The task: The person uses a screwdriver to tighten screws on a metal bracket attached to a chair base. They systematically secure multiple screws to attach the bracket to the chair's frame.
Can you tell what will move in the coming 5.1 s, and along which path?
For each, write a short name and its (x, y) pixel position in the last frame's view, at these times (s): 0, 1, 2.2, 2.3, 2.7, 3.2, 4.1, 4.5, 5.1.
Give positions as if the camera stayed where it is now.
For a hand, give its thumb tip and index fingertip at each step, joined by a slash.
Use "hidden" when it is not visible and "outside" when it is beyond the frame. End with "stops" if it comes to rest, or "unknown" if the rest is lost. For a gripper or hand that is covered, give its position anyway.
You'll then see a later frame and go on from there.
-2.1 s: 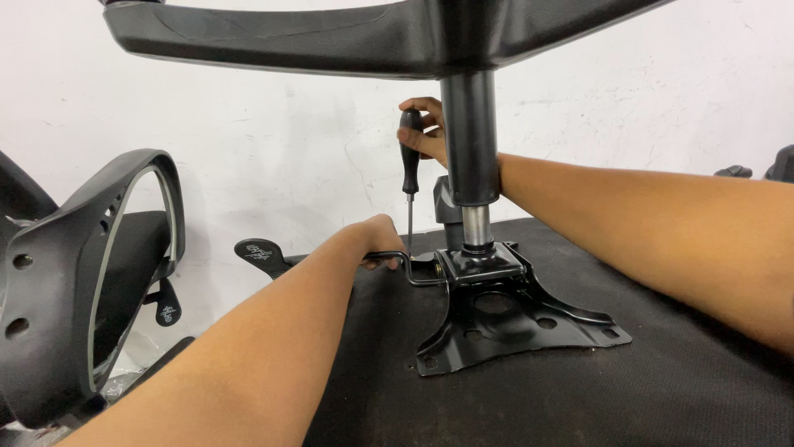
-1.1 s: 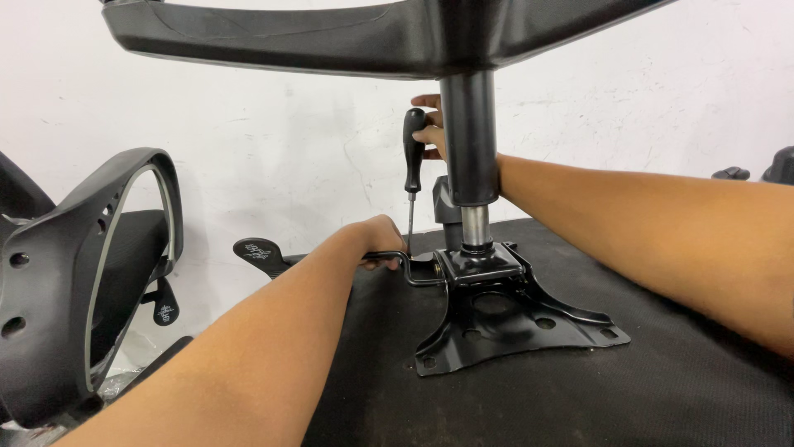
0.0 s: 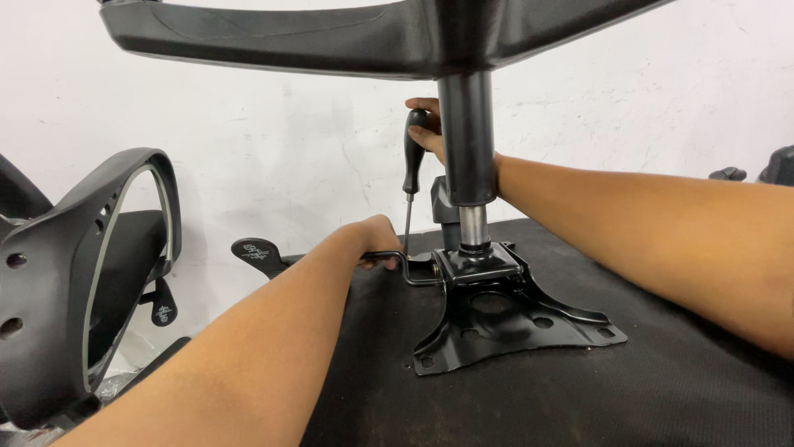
left hand: (391, 261)/(386, 263) (393, 259)/(388, 264) (391, 260)/(402, 260) (390, 262)/(402, 260) (390, 265)/(394, 265) (389, 262)/(404, 259) (394, 260)/(399, 266) (395, 259)/(390, 266) (394, 261)/(400, 265)
right hand: (408, 131)/(405, 109) (408, 139)/(415, 114) (411, 131)/(415, 113) (416, 126)/(418, 100) (413, 135)/(424, 95) (410, 129)/(410, 107) (407, 137)/(417, 111) stops

